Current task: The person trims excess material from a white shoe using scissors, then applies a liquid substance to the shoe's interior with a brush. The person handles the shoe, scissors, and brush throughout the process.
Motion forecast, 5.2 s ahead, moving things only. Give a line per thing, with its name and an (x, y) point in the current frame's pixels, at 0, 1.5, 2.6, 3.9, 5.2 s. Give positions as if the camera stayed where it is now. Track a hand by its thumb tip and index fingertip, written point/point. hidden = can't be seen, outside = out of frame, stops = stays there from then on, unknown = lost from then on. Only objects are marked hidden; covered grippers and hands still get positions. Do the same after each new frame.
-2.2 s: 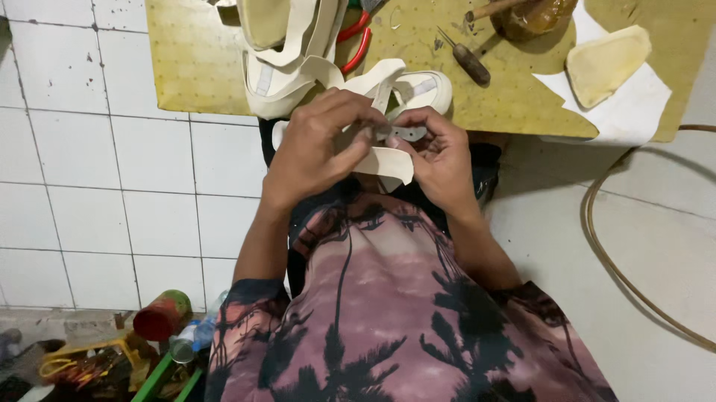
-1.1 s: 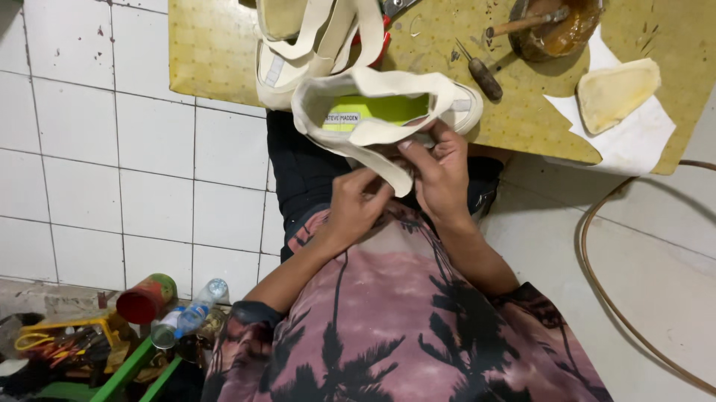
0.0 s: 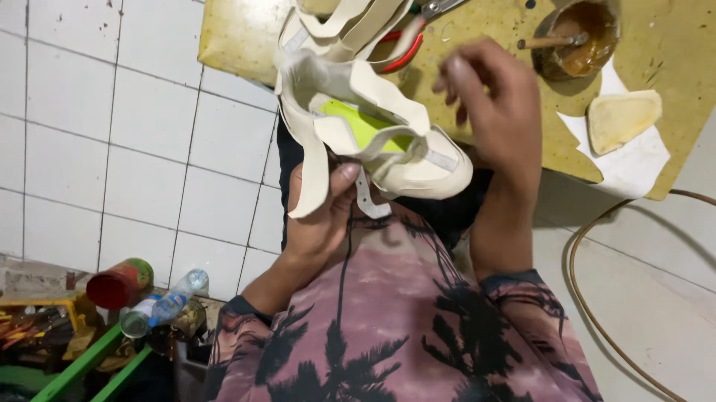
white shoe with lime insole: (369, 125) (367, 108) (364, 104) (355, 107) (368, 104)
scissors with red and green handles: (418, 25) (455, 38) (623, 173) (485, 186) (424, 222)
left hand: (355, 168)/(354, 150) (357, 155)/(339, 130) (378, 158)/(359, 135) (379, 159)/(361, 139) (395, 159)/(375, 137)
right hand: (453, 62)/(441, 73) (464, 98)/(451, 45) (574, 204)/(560, 159) (557, 257)/(526, 240) (437, 251)/(406, 225)

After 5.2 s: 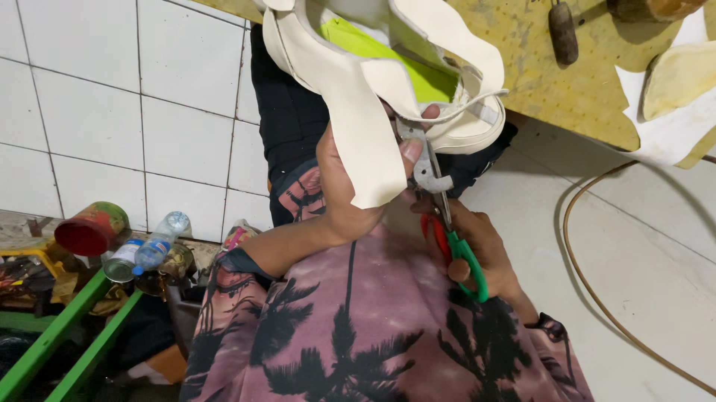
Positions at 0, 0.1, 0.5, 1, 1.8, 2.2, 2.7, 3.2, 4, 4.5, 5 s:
scissors with red and green handles: (444, 218) (445, 218) (445, 219) (444, 220) (444, 219) (444, 220) (444, 219) (445, 218) (444, 217) (443, 216) (467, 218)
left hand: (417, 146)/(391, 114) (422, 143)/(400, 111) (419, 147)/(391, 115) (422, 143)/(398, 116) (417, 146)/(391, 120) (418, 148)/(393, 118) (420, 149)/(394, 119) (421, 150)/(395, 130) (421, 150)/(395, 127) (420, 150)/(397, 122) (408, 148)/(385, 125)
right hand: (464, 267)/(417, 211) (465, 268)/(417, 212) (470, 265)/(418, 215) (450, 258)/(418, 218) (457, 262)/(419, 213) (445, 249)/(418, 209) (440, 240)/(418, 210) (443, 239)/(415, 207) (437, 231)/(415, 206) (442, 238)/(412, 204) (453, 252)/(448, 225)

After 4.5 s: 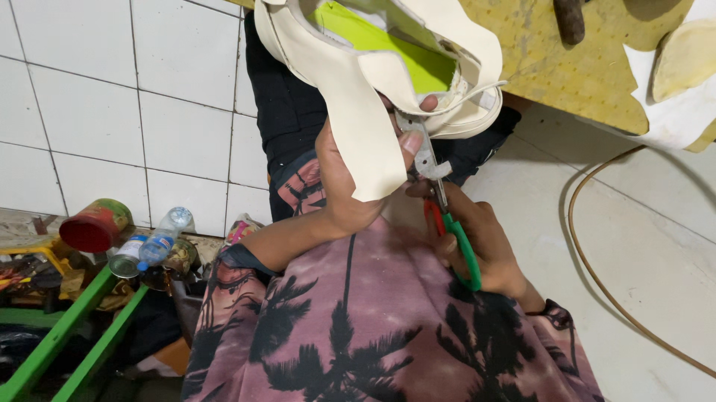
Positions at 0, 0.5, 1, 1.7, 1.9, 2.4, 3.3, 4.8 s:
white shoe with lime insole: (379, 47) (377, 50) (373, 49) (366, 47) stops
scissors with red and green handles: (443, 207) (467, 208) (504, 120) (499, 99) (505, 102) (489, 112) (476, 93) (501, 164)
left hand: (418, 139)/(393, 110) (404, 137)/(381, 113) (400, 138)/(374, 108) (400, 138)/(375, 111) (398, 142)/(372, 106) (389, 144)/(371, 105) (392, 143)/(371, 89) (418, 150)/(381, 111)
right hand: (441, 229)/(411, 195) (454, 243)/(449, 215) (426, 137)/(481, 118) (415, 126)/(474, 98) (415, 126)/(477, 100) (405, 137)/(476, 97) (402, 126)/(478, 79) (466, 197)/(472, 156)

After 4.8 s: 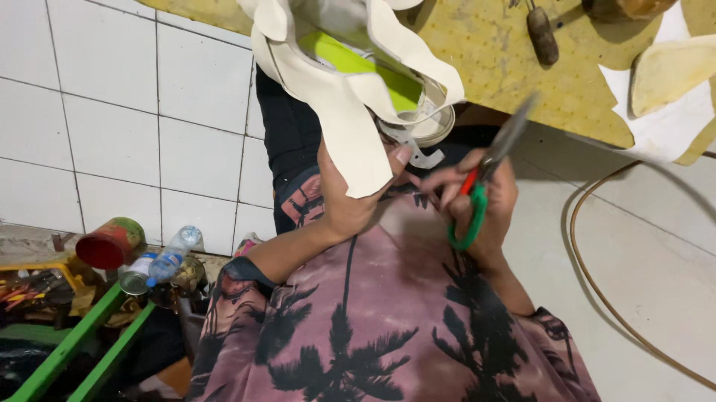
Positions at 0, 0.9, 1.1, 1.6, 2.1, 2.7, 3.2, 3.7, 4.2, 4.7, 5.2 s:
scissors with red and green handles: (486, 170) (486, 133) (490, 162) (446, 205) (445, 208) (446, 209) (446, 209) (444, 209) stops
left hand: (409, 159)/(374, 123) (414, 163)/(397, 130) (416, 162)/(398, 125) (415, 159)/(406, 124) (416, 163)/(410, 133) stops
right hand: (453, 200)/(460, 165) (435, 159)/(464, 128) (463, 189)/(466, 148) (452, 244)/(424, 214) (448, 246)/(423, 212) (448, 244)/(421, 208) (449, 246)/(425, 210) (448, 246)/(422, 210) (444, 247)/(421, 213) stops

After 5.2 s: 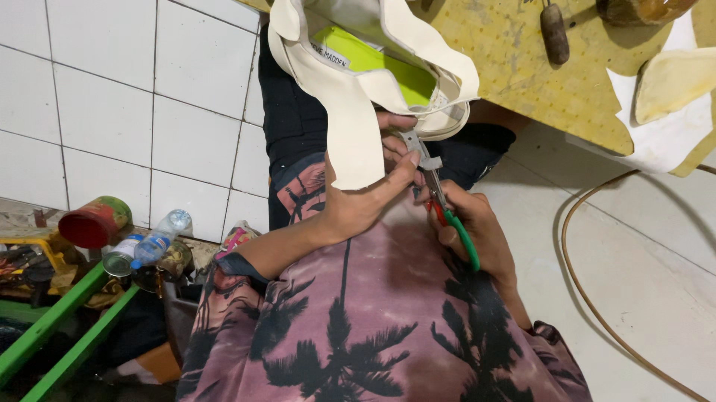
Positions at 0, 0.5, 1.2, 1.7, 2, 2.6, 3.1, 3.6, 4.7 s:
white shoe with lime insole: (371, 64) (373, 63) (373, 63) (374, 65) (374, 64) (374, 65) (373, 66) (379, 61) (398, 74)
scissors with red and green handles: (441, 203) (441, 202) (441, 201) (441, 199) (442, 199) (440, 199) (466, 197) (662, 148) (643, 75)
left hand: (421, 158)/(417, 124) (420, 157)/(417, 124) (421, 158)/(416, 123) (419, 158)/(417, 125) (419, 159)/(415, 126) (420, 158)/(416, 122) (418, 159)/(396, 128) (403, 148)/(379, 122) (348, 150)/(334, 86)
right hand: (440, 240)/(418, 203) (436, 233)/(420, 200) (439, 222)/(418, 200) (428, 212)/(419, 200) (436, 223)/(421, 200) (422, 201)/(415, 193) (442, 205)/(442, 188) (640, 167)/(662, 147) (643, 98)/(706, 83)

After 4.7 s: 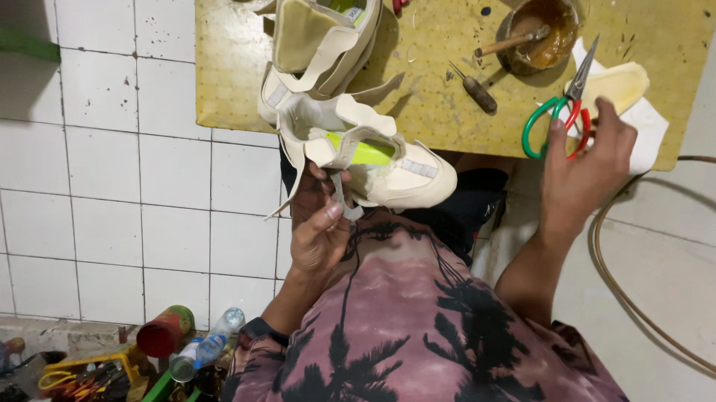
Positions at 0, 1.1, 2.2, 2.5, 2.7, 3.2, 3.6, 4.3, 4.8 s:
white shoe with lime insole: (364, 151) (472, 144) (440, 119) (426, 119) (414, 112) (393, 90) (393, 88) (393, 88) (379, 84)
white shoe with yellowish padded tongue: (319, 50) (319, 50) (321, 40) (302, 41) (235, 34) (225, 50) (241, 48) stops
left hand: (336, 209)/(319, 169) (377, 184)/(378, 185) (317, 114)/(252, 58) (302, 114)/(237, 94) (262, 101)/(178, 104) (286, 105)/(198, 108) (295, 118)/(200, 110) (407, 161)/(374, 102) (361, 94)/(347, 82)
right hand: (561, 121)/(598, 99) (499, 191)/(520, 124) (506, 142)/(505, 112) (489, 141)/(488, 108) (482, 134)/(483, 98) (459, 104)/(456, 80) (464, 110)/(471, 91) unknown

